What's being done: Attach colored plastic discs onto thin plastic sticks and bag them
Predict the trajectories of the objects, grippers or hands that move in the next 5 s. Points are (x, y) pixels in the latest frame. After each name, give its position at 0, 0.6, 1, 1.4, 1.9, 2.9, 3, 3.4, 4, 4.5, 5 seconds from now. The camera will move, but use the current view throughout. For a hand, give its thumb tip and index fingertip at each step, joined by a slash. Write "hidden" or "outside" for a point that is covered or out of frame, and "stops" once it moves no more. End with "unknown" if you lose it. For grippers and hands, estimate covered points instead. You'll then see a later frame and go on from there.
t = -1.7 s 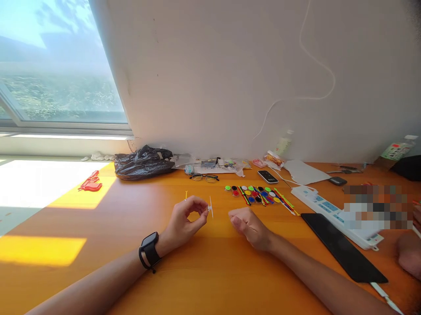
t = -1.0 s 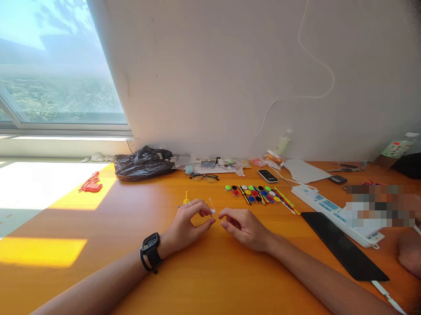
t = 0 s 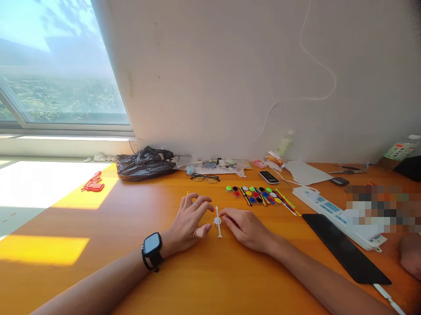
white stick with white disc: (218, 221) (214, 220) (212, 220) (211, 220) (209, 217) hidden hidden hidden (189, 201) stops
blue stick with blue disc: (193, 207) (197, 207) (200, 213) (200, 214) (197, 215) hidden hidden hidden (184, 208) stops
yellow stick with yellow disc: (187, 193) (195, 202) (199, 207) (202, 207) (201, 209) (200, 196) (193, 193) (190, 195) (186, 198) stops
red plastic disc: (237, 193) (237, 193) (237, 193) (237, 193) (237, 193) (237, 193) (237, 193) (232, 197) (225, 201) stops
left hand: (211, 219)/(213, 212) (202, 209)/(202, 211) (206, 214)/(209, 208) (207, 214)/(209, 210) (206, 214)/(209, 210) (200, 207)/(204, 206) (196, 204)/(198, 203) (210, 221)/(209, 198) (206, 229)/(224, 226) (203, 233)/(207, 243) (213, 230)/(210, 237)
right hand: (223, 218)/(220, 219) (220, 236)/(211, 221) (220, 236)/(208, 219) (219, 236)/(206, 218) (219, 232)/(207, 216) (226, 217)/(219, 213) (229, 212)/(225, 206) (235, 205)/(235, 195) (229, 212)/(226, 201) (235, 207)/(239, 201) (235, 207)/(239, 202)

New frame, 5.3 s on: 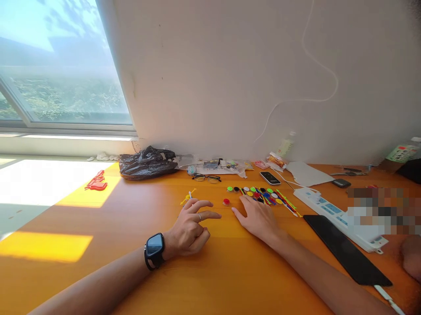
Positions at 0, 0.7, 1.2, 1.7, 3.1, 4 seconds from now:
red plastic disc: (226, 201) (226, 201) (226, 202) (217, 213) hidden hidden
left hand: (206, 227)/(203, 240) (202, 217)/(217, 221) (200, 217)/(220, 216) (202, 222)/(213, 231) (219, 256)/(222, 249) (219, 238)/(229, 226)
right hand: (236, 207)/(240, 204) (233, 209)/(238, 210) (228, 215)/(226, 202) (224, 226)/(218, 215) (221, 239)/(214, 233) (234, 209)/(227, 206)

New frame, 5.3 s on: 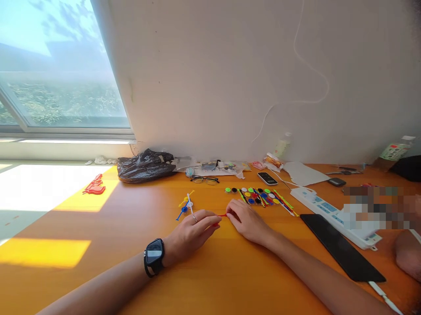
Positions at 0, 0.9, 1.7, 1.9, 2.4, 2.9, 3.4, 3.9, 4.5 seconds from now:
red plastic disc: (216, 227) hidden hidden (212, 219) (210, 213) (212, 217) (212, 217) (213, 221) (211, 209)
thin red plastic stick: (222, 215) (224, 203) (225, 202) (230, 198) (216, 217) (208, 220) (210, 220) (216, 220) (212, 210)
left hand: (215, 226)/(222, 221) (211, 226)/(222, 227) (217, 234)/(229, 229) (215, 223)/(220, 216) (218, 224)/(216, 214) (216, 222)/(220, 217) (214, 222)/(220, 217) (216, 226)/(221, 221) (212, 212)/(212, 210)
right hand: (230, 213)/(230, 216) (230, 207)/(229, 208) (232, 207)/(227, 206) (235, 204)/(231, 201) (224, 220)/(218, 220) (222, 223)/(217, 221) (222, 221)/(221, 224) (225, 222)/(221, 225) (232, 215)/(224, 198)

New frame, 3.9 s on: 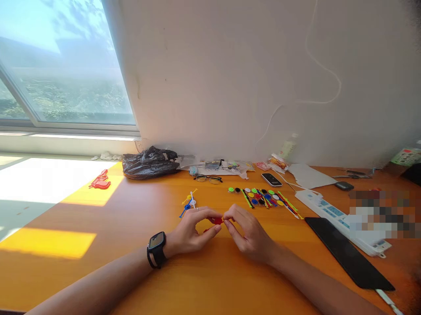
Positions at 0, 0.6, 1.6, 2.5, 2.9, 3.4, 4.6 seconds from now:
red plastic disc: (216, 220) (214, 208) (214, 214) (217, 219) (216, 213) (214, 215) (200, 204)
thin red plastic stick: (219, 220) (216, 209) (217, 214) (221, 221) (218, 214) (219, 215) (199, 206)
left hand: (219, 225)/(224, 221) (215, 211)/(215, 209) (216, 213)/(215, 215) (218, 223)/(221, 224) (215, 217)/(217, 218) (215, 218)/(216, 219) (207, 211)/(204, 208)
right hand: (228, 222)/(224, 224) (235, 215)/(228, 198) (237, 213)/(233, 222) (225, 221)/(217, 212) (226, 235)/(238, 241) (225, 217)/(234, 235) (222, 226)/(223, 228)

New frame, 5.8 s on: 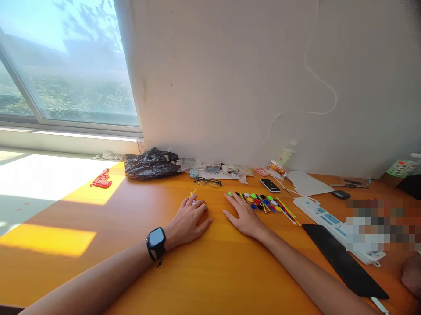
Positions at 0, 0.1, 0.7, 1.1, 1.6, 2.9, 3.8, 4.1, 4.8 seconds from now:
green plastic disc: (230, 193) (230, 193) (230, 193) hidden hidden (224, 213) (219, 218) (221, 221) (216, 228)
left hand: (211, 219)/(207, 216) (210, 215)/(205, 216) (207, 213)/(204, 217) (207, 213)/(204, 216) (206, 213)/(203, 217) (210, 219)/(216, 215) (216, 230)/(219, 225) (216, 231)/(227, 222) (217, 232)/(217, 231)
right hand: (225, 211)/(225, 194) (225, 211)/(225, 194) (226, 210)/(224, 195) (227, 210)/(227, 193) (228, 210)/(227, 197) (224, 213)/(221, 210) (229, 217)/(231, 216) (233, 213)/(240, 208) (235, 212)/(240, 210)

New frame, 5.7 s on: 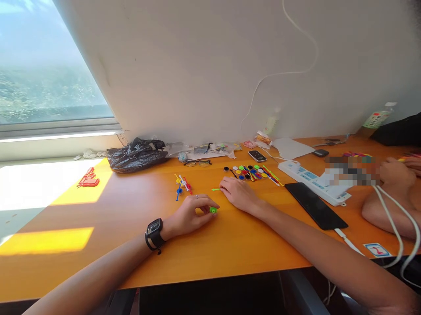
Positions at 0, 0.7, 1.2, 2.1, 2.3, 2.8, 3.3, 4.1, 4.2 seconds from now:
green plastic disc: (213, 210) (211, 199) (210, 200) (209, 201) (210, 200) (208, 202) (211, 199) (207, 191) (206, 189)
thin green plastic stick: (217, 189) (216, 187) (215, 182) (213, 199) (214, 199) (212, 201) (209, 202) (208, 186) (208, 190)
left hand: (217, 213)/(217, 211) (215, 204)/(215, 199) (214, 206)/(216, 199) (217, 204)/(219, 202) (217, 204)/(218, 203) (209, 206)/(212, 205) (210, 200)/(216, 196) (206, 195)/(206, 192) (204, 193)/(203, 191)
right hand: (222, 188)/(222, 191) (224, 188)/(224, 191) (222, 184)/(223, 186) (215, 204)/(216, 204) (215, 204)/(216, 203) (216, 204)/(219, 207) (217, 195)/(215, 198) (220, 190)/(212, 174) (222, 195)/(215, 195)

